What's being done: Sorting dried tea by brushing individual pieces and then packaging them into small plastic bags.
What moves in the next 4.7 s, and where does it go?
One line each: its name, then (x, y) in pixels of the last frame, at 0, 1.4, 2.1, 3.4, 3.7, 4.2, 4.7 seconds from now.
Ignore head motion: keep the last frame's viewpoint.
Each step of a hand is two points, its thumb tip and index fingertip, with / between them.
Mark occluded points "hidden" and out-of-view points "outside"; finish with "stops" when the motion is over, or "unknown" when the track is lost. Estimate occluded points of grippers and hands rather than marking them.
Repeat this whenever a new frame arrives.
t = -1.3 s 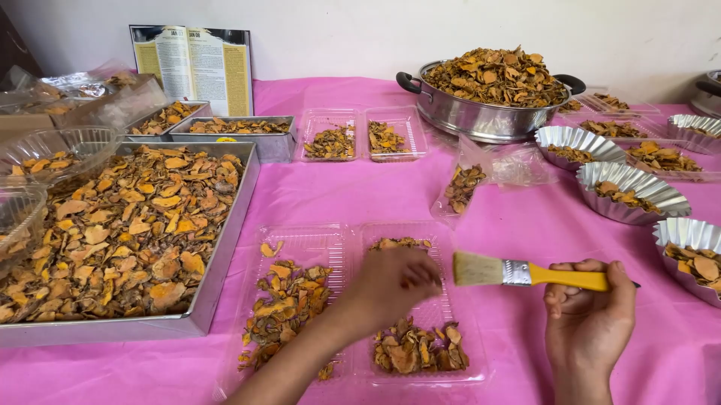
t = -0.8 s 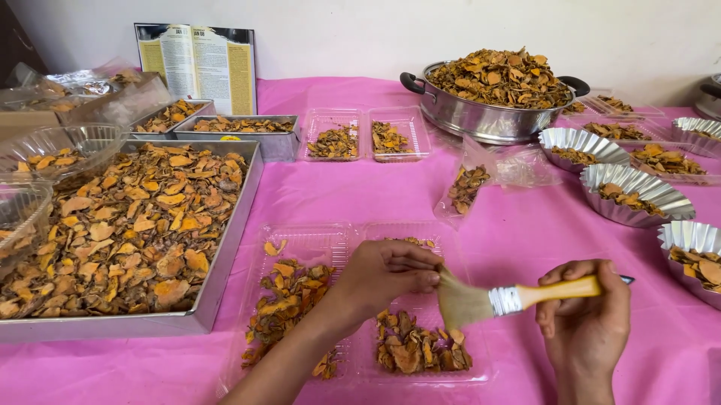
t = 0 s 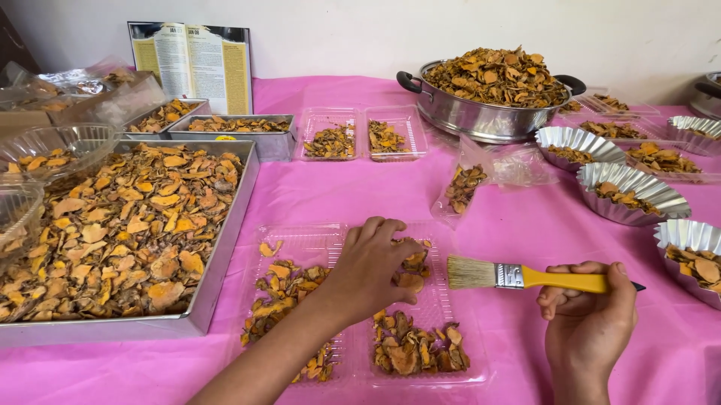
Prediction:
yellow-handled brush: (536, 278) (514, 287) (535, 280) (546, 286) (543, 289) (526, 289) (548, 280)
small orange dried tea slice: hidden hidden hidden (402, 277) (403, 279) (434, 296) (429, 280)
left hand: (415, 302)/(420, 252) (411, 286)/(414, 289) (422, 287)/(427, 278) (353, 310)/(375, 307) (385, 297)/(387, 305) (428, 297)/(429, 292) (421, 280)/(419, 275)
right hand: (612, 269)/(577, 273) (594, 267)/(554, 277) (621, 274)/(577, 274) (626, 276)/(588, 281) (623, 276)/(583, 282) (609, 271)/(567, 280) (637, 274)/(596, 274)

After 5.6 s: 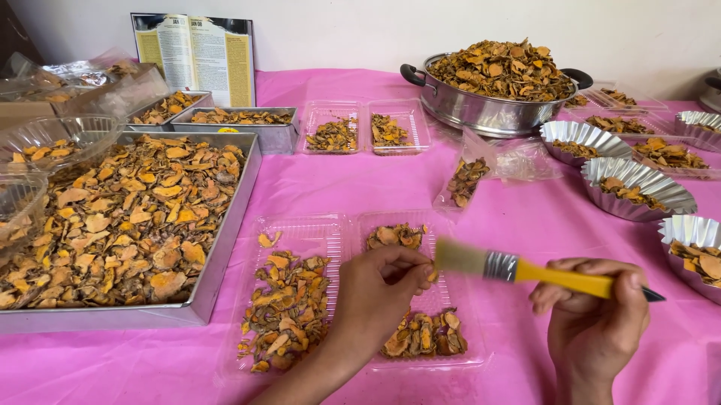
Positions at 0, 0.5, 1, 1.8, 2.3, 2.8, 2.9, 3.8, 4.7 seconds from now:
yellow-handled brush: (536, 272) (524, 290) (554, 278) (552, 283) (549, 285) (543, 290) (540, 295) stops
large round dried tea slice: hidden hidden hidden hidden hidden hidden (410, 290) (422, 283) (444, 295)
left hand: (432, 274)/(433, 263) (430, 266)/(432, 256) (423, 226)/(425, 240) (409, 306)/(437, 313) (375, 338)/(421, 330) (386, 324)/(427, 306) (411, 283)/(427, 272) (422, 278)/(425, 262) (433, 287)/(433, 276)
right hand: (624, 276)/(581, 275) (606, 273)/(566, 281) (634, 280)/(593, 284) (631, 282)/(592, 285) (624, 282)/(588, 285) (622, 278)/(583, 284) (619, 277)/(580, 283) (618, 273)/(573, 280) (619, 270)/(580, 280)

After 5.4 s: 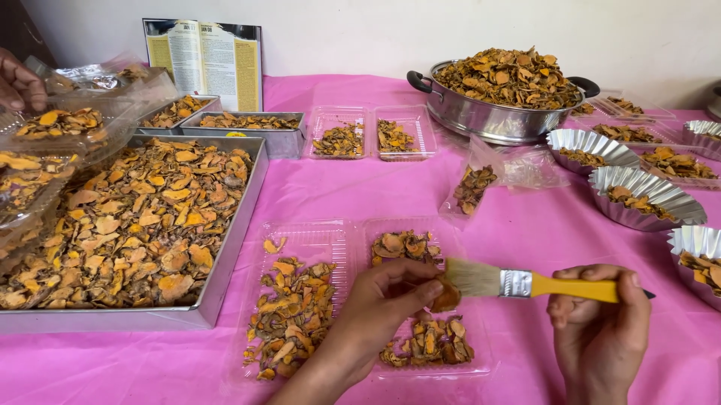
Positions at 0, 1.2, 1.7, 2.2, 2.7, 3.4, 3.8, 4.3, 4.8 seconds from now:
yellow-handled brush: (545, 286) (559, 280) (555, 287) (536, 296) (526, 298) (539, 301) (525, 304) (576, 280) (572, 290)
large round dried tea slice: (444, 296) hidden (409, 278) hidden hidden hidden hidden hidden hidden
small brown dried tea slice: hidden hidden hidden (425, 284) (423, 291) (432, 290) (430, 288) (443, 233) hidden
left hand: (438, 289)/(439, 275) (430, 248)/(421, 265) (430, 357)/(439, 324) (419, 295)/(422, 289) (419, 297)/(421, 284) (424, 299)/(426, 277) (427, 292)/(427, 273) (434, 232)/(447, 229) (400, 254)/(414, 276)
right hand: (627, 277)/(588, 278) (658, 291)/(604, 284) (650, 289)/(596, 287) (622, 283)/(576, 289) (608, 283)/(564, 290) (625, 284)/(582, 293) (607, 286)/(564, 296) (674, 296)/(625, 290) (672, 298)/(620, 296)

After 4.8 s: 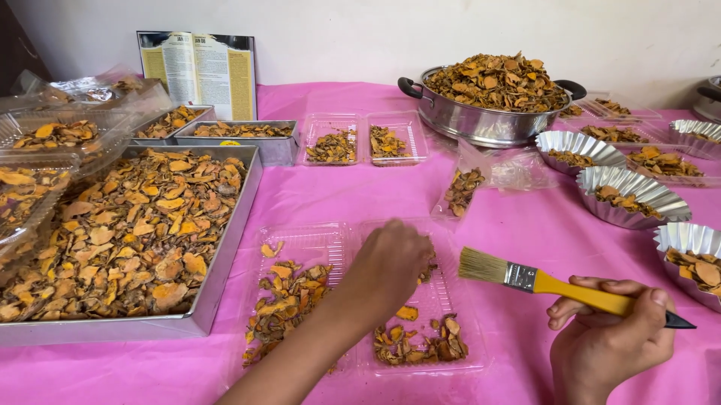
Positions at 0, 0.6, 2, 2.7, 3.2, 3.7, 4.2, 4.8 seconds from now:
yellow-handled brush: (560, 287) (535, 310) (519, 313) (527, 319) (543, 308) (539, 306) (534, 309) (529, 294)
curved orange dried tea slice: (407, 313) (407, 313) (424, 290) (432, 274) hidden hidden hidden hidden
small dried tea piece: hidden hidden hidden hidden hidden hidden (411, 312) (423, 293)
left hand: (392, 256)/(406, 278) (385, 313)/(406, 304) (418, 305)/(430, 309) (425, 282)/(435, 282) (394, 318)/(430, 323) (383, 349)/(408, 351) (390, 314)/(388, 326) (420, 312)/(424, 296)
right hand: (654, 292)/(605, 292) (619, 298)/(573, 310) (604, 284)/(559, 299) (611, 281)/(566, 298) (631, 284)/(585, 295) (623, 283)/(579, 293) (615, 282)/(572, 294) (617, 283)/(573, 289)

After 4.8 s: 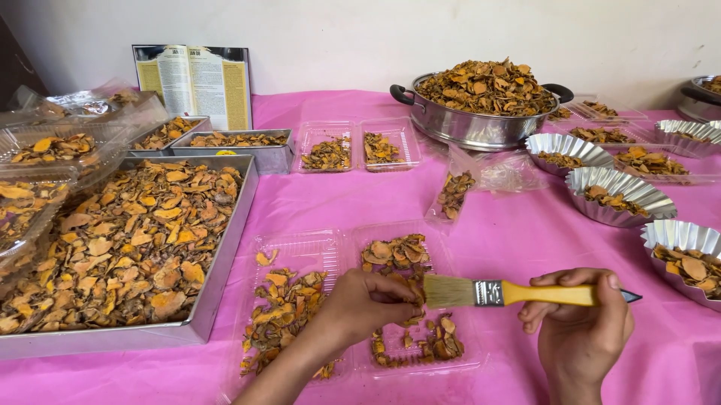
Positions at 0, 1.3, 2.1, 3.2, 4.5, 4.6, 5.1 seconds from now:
yellow-handled brush: (522, 292) (529, 284) (526, 286) (502, 287) (527, 276) stops
small dried tea piece: hidden hidden (399, 326) (411, 280) hidden hidden hidden
left hand: (416, 313)/(420, 298) (381, 265)/(390, 286) (392, 337)/(399, 334) (412, 279)/(411, 265) (452, 359)/(466, 329) (460, 359)/(470, 330) (419, 350)/(462, 363)
right hand: (605, 279)/(563, 287) (609, 270)/(569, 279) (603, 271)/(564, 281) (577, 270)/(537, 276) (598, 270)/(566, 274) stops

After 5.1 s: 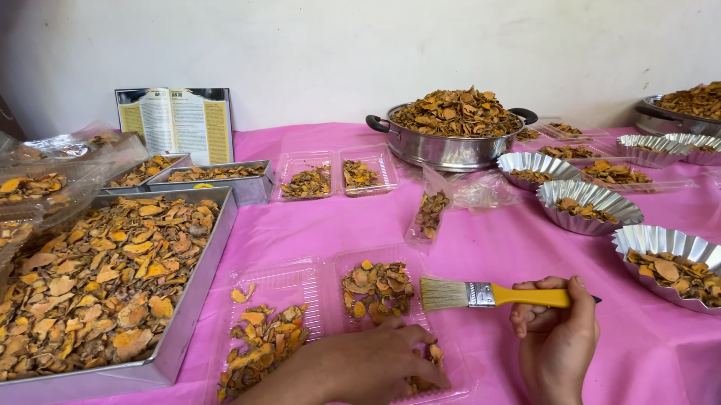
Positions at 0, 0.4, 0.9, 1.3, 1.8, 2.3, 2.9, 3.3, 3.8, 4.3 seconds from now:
yellow-handled brush: (505, 296) (505, 297) (506, 299) (506, 300) (503, 302) (499, 302) (499, 301) (489, 308) stops
thin dried tea piece: hidden hidden hidden hidden hidden hidden (408, 355) (401, 321) (397, 310) (394, 304)
left hand: (400, 380)/(447, 391) (413, 392)/(433, 397) (393, 380)/(424, 351) (403, 365)/(400, 367) (394, 321)/(405, 312) (401, 367)/(417, 333) (404, 365)/(413, 354) (399, 334)/(401, 319) (393, 317)/(396, 302) (386, 311)/(389, 295)
right hand: (574, 282)/(542, 287) (573, 284)/(542, 289) (575, 284)/(543, 290) (575, 284)/(543, 291) (573, 284)/(541, 291) (570, 282)/(537, 290) (568, 283)/(538, 292) (554, 279)/(525, 289) (553, 279)/(520, 292) (550, 281)/(520, 294)

